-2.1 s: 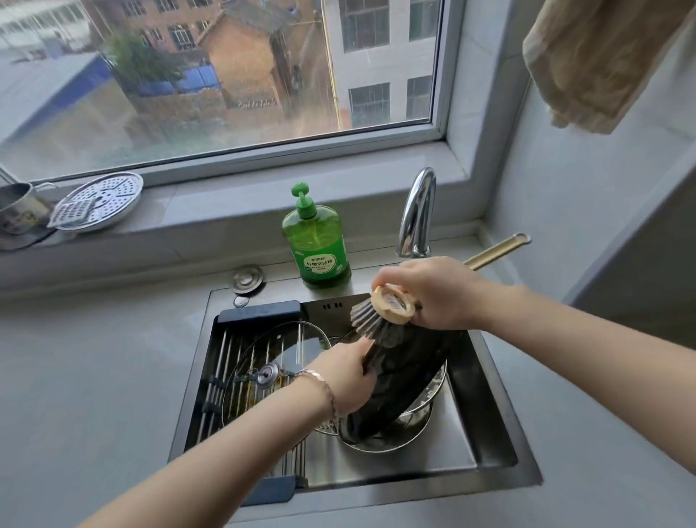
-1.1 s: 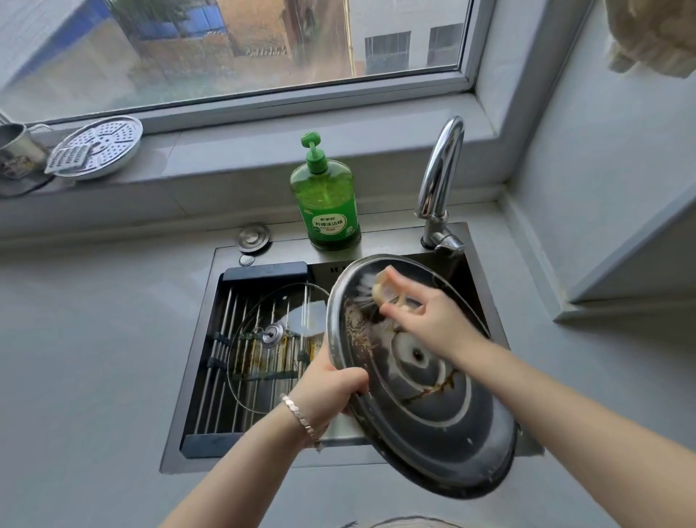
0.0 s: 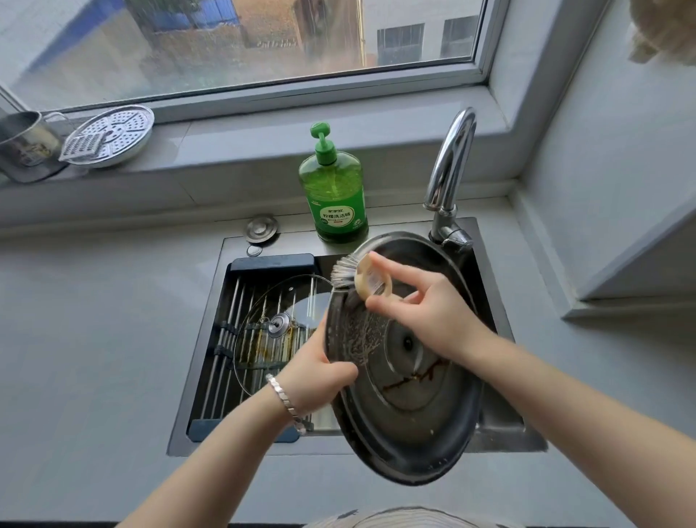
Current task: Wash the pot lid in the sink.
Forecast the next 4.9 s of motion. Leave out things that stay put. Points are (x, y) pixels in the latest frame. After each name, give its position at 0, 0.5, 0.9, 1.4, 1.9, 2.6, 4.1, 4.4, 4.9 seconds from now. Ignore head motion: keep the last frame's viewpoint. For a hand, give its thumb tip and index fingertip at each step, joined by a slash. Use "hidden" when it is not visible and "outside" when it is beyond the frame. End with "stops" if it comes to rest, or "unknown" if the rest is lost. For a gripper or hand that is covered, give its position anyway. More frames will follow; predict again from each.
stainless steel pot lid: (407, 357) (400, 344) (392, 341) (406, 362) (403, 363) (383, 323) (360, 328) (365, 336) (362, 344)
long-handled dish brush: (368, 279) (442, 242) (428, 270) (418, 293) (388, 323) (356, 391) (395, 348) (378, 347) (390, 364)
left hand: (358, 370)/(366, 318) (348, 376)/(354, 323) (347, 377)/(355, 312) (345, 394)/(349, 332) (346, 388)/(347, 332) (313, 315)/(316, 303) (305, 316)/(312, 341) (311, 323)/(314, 349) (309, 334)/(313, 358)
right hand: (372, 303)/(368, 252) (432, 245)/(449, 219) (419, 282)/(434, 249) (417, 308)/(428, 266) (387, 347)/(388, 296) (362, 417)/(347, 356) (391, 367)/(389, 325) (380, 363)/(379, 320) (389, 383)/(384, 339)

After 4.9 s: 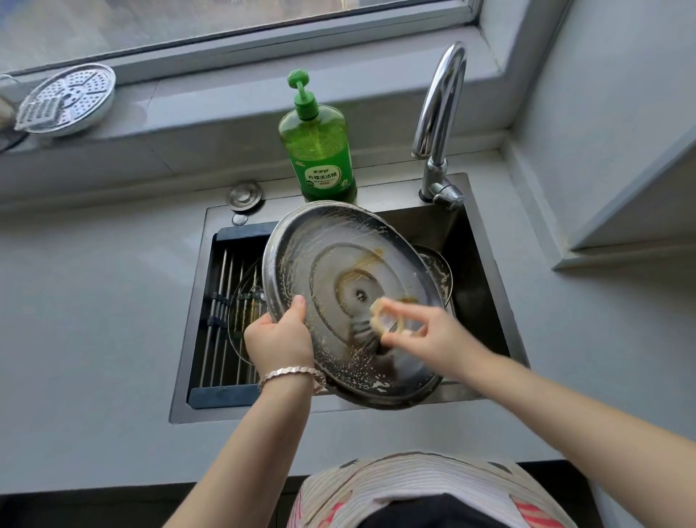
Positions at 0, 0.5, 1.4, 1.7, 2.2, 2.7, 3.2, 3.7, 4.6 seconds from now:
stainless steel pot lid: (355, 302) (349, 287) (335, 252) (391, 270) (381, 279) (355, 273) (352, 270) (354, 266) (375, 295)
long-handled dish brush: (384, 320) (440, 305) (438, 269) (349, 308) (364, 330) (407, 329) (402, 339) (432, 296) (420, 297)
left hand: (299, 295)/(305, 317) (291, 283)/(300, 296) (320, 324)/(325, 320) (349, 345)/(361, 314) (331, 347)/(341, 314) (315, 333)/(312, 300) (312, 332)/(303, 291) (321, 329)/(313, 285) (336, 354)/(333, 303)
right hand: (383, 339)/(377, 297) (431, 320)/(437, 285) (439, 272)/(436, 242) (342, 320)/(331, 287) (361, 357)/(340, 313) (398, 347)/(385, 312) (401, 364)/(388, 328) (422, 309)/(422, 279) (410, 308)/(412, 278)

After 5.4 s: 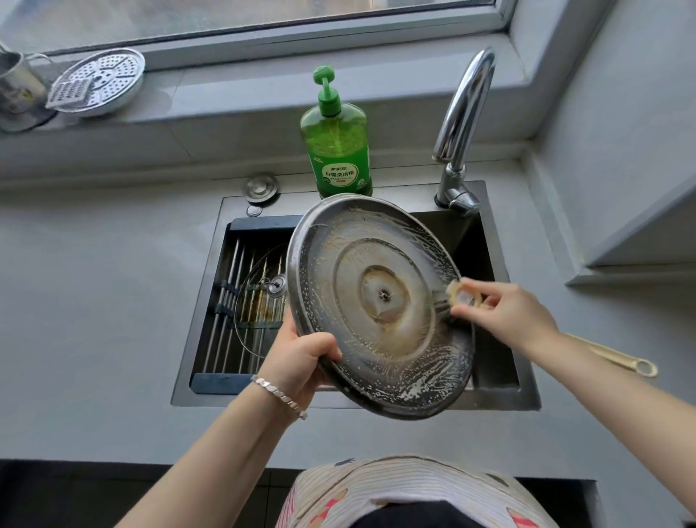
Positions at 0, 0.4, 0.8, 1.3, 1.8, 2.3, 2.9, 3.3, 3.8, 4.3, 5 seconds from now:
stainless steel pot lid: (382, 303) (374, 296) (390, 311) (411, 294) (411, 291) (396, 291) stops
glass pot lid: (270, 295) (270, 295) (270, 295) (270, 295) (270, 295) (270, 295) (270, 295) (270, 295) (270, 295) (277, 286) (257, 273)
long-handled dish brush: (460, 297) (448, 345) (468, 283) (484, 292) (465, 276) (396, 214) (348, 127) (346, 128) (349, 133) (363, 240) (374, 270)
left hand: (336, 357)/(337, 309) (330, 352)/(327, 305) (339, 353)/(343, 315) (372, 291)/(372, 275) (381, 306)/(366, 301) (337, 152)/(337, 136) (342, 66)/(336, 95) (343, 65)/(337, 92) (332, 54)/(329, 60) (248, 333)/(246, 350) (229, 317)/(259, 312)
right hand: (448, 308)/(455, 280) (442, 362)/(431, 326) (461, 292)/(460, 261) (485, 288)/(489, 284) (465, 269)/(468, 265) (398, 197)/(393, 204) (347, 111)/(344, 136) (347, 112)/(341, 138) (350, 118)/(347, 143) (359, 228)/(359, 236) (369, 256)/(375, 259)

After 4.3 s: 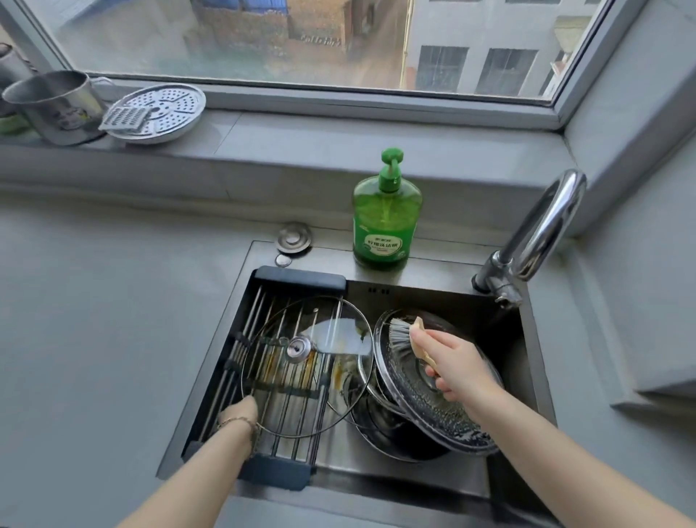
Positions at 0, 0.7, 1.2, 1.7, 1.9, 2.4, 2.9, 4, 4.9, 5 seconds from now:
glass pot lid: (304, 363) (303, 354) (326, 388) (399, 408) (406, 419) (420, 436) (415, 426) (402, 410) (406, 397) (406, 408)
long-handled dish brush: (413, 336) (419, 370) (426, 398) (429, 420) (447, 386) (475, 330) (498, 355) (468, 362) (409, 471) (430, 423)
left hand: (256, 398)/(249, 416) (242, 383)/(274, 380) (296, 358)/(305, 369) (382, 362)/(383, 398) (400, 366)/(399, 396) (418, 386)/(418, 408) (393, 367)/(394, 398) (326, 390)/(366, 372) (343, 379)/(384, 368) (343, 380)/(384, 372)
right hand: (411, 323)/(408, 330) (418, 357)/(419, 354) (415, 399)/(421, 372) (409, 440)/(416, 401) (437, 401)/(443, 365) (472, 328)/(469, 305) (474, 360)/(470, 371) (448, 380)/(447, 390) (391, 494)/(381, 413) (418, 429)/(413, 391)

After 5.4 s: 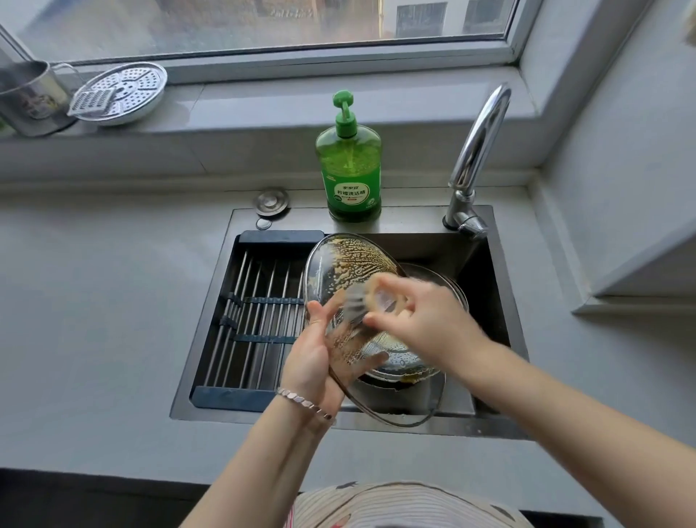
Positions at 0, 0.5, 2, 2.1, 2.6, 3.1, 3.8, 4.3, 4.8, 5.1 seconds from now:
glass pot lid: (373, 330) (371, 322) (362, 315) (363, 316) (378, 348) (369, 351) (369, 346) (398, 345) (381, 334) (363, 312)
long-handled dish brush: (374, 300) (393, 300) (452, 311) (411, 334) (464, 269) (414, 291) (418, 295) (442, 282) (483, 271) (400, 346)
left hand: (312, 299)/(354, 292) (295, 299)/(339, 288) (293, 312)/(323, 287) (296, 312)/(326, 289) (301, 298)/(332, 305) (317, 289)/(337, 303) (318, 286)/(337, 294) (318, 341)/(356, 330) (282, 330)/(332, 312) (282, 308)/(334, 293)
right hand: (363, 312)/(358, 284) (380, 315)/(376, 281) (434, 322)/(438, 291) (404, 359)/(396, 322) (424, 311)/(436, 280) (399, 331)/(411, 342) (401, 323)/(405, 328) (412, 306)/(408, 300) (447, 302)/(470, 279) (386, 364)/(377, 314)

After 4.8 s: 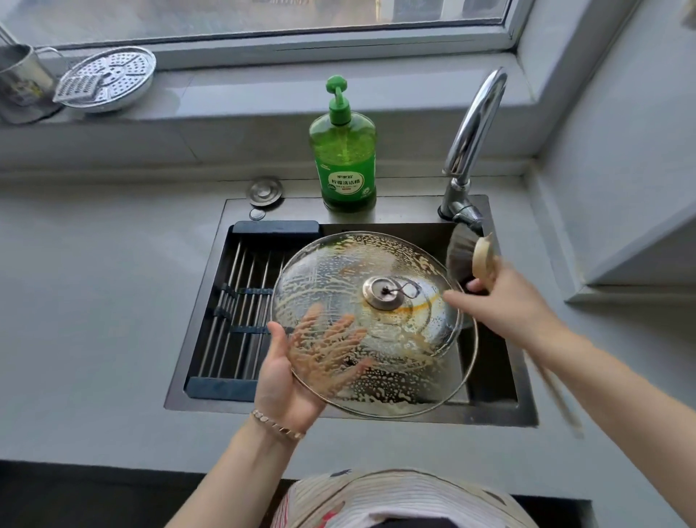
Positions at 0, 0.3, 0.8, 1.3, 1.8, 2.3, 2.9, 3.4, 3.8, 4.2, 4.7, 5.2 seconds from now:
glass pot lid: (374, 323) (356, 301) (359, 303) (347, 287) (341, 294) (359, 305) (361, 308) (382, 345) (353, 311) (349, 311) (369, 310) (443, 325)
long-handled dish brush: (476, 259) (392, 334) (433, 290) (392, 348) (427, 319) (447, 284) (438, 266) (416, 260) (421, 291) (386, 291) (420, 351) (433, 265)
left hand: (275, 320)/(325, 302) (274, 297)/(327, 282) (277, 295)/(331, 282) (281, 279)/(325, 269) (270, 297)/(318, 281) (287, 303)/(335, 288) (288, 298)/(336, 289) (323, 318)/(349, 309) (321, 329)/(330, 297) (328, 341)/(331, 303) (364, 320)/(366, 307) (400, 227)/(404, 239)
right hand: (440, 291)/(464, 268) (378, 353)/(370, 303) (418, 297)/(427, 258) (382, 371)/(380, 318) (417, 333)/(419, 293) (435, 285)/(445, 255) (425, 266)/(431, 242) (412, 258)/(412, 236) (411, 299)/(410, 267) (375, 298)/(376, 260) (394, 393)/(412, 337) (436, 256)/(458, 278)

